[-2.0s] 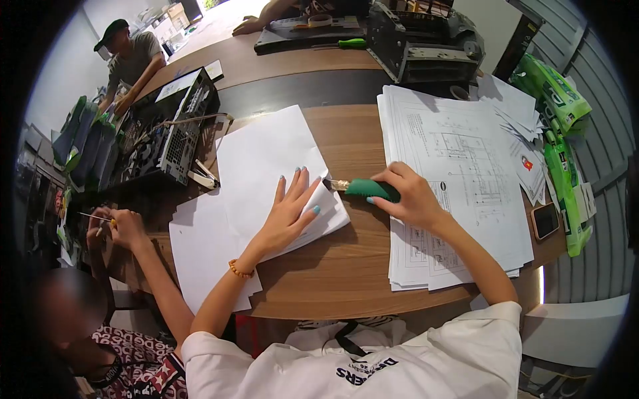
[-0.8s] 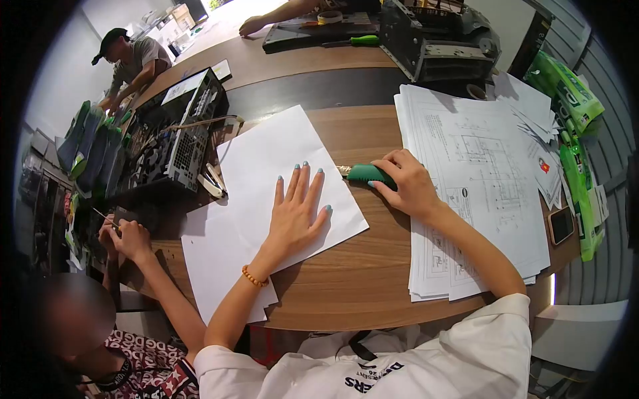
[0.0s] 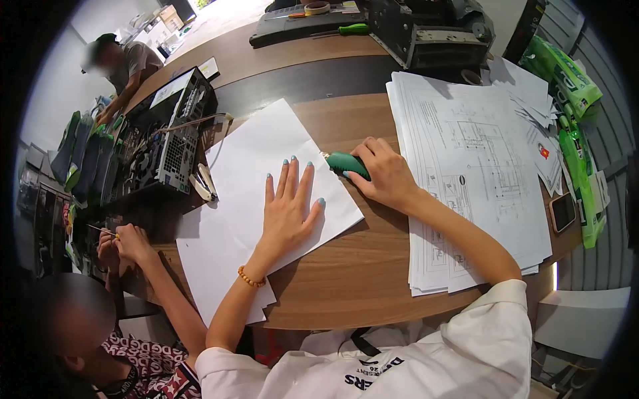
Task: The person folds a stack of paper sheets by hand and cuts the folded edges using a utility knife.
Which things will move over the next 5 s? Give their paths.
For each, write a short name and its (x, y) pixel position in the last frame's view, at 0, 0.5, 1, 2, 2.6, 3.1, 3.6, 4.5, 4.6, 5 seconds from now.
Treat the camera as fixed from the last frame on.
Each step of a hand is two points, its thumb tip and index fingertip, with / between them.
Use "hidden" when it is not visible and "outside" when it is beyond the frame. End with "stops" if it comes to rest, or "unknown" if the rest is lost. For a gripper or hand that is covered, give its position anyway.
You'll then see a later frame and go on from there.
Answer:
green utility knife: (344, 163) (342, 163) (349, 165) (337, 138) (324, 132) (325, 134) (325, 137) (325, 134) (325, 134) (398, 99)
left hand: (315, 202)/(308, 166) (309, 172)/(299, 152) (309, 162)/(301, 135) (310, 163)/(298, 135) (309, 162)/(294, 135) (308, 155)/(297, 134) (302, 143)/(283, 123) unknown
right hand: (354, 175)/(360, 159) (352, 175)/(359, 157) (361, 179)/(369, 164) (347, 148)/(354, 134) (334, 140)/(342, 127) (339, 145)/(346, 132) (334, 146)/(341, 132) (336, 144)/(343, 129) (337, 144)/(344, 129) (408, 112)/(416, 101)

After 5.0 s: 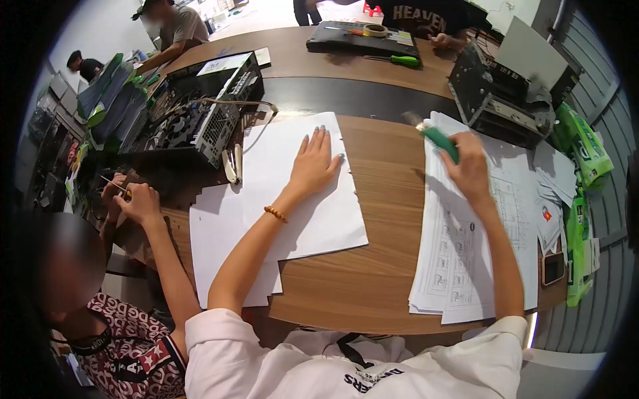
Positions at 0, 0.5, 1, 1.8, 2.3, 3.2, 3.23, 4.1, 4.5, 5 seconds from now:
green utility knife: (437, 138) (379, 153) (368, 146) (367, 145) (368, 147) (353, 140) (354, 141) (371, 138) stops
left hand: (339, 156)/(325, 132) (336, 151)/(332, 132) (330, 146)/(331, 131) (330, 152)/(334, 141) unknown
right hand: (443, 151)/(451, 143) (387, 163)/(395, 152) (377, 156)/(386, 145) (375, 152)/(382, 140) (374, 155)/(380, 144) (357, 150)/(367, 138) (358, 151)/(367, 139) (378, 148)/(384, 138) (372, 145)/(380, 135) (373, 146)/(380, 135)

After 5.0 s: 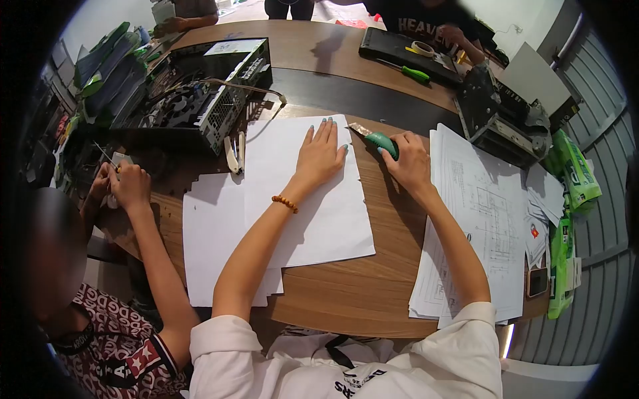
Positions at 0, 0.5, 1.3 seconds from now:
right hand: (384, 151)/(392, 141) (383, 150)/(391, 140) (381, 139)/(385, 129)

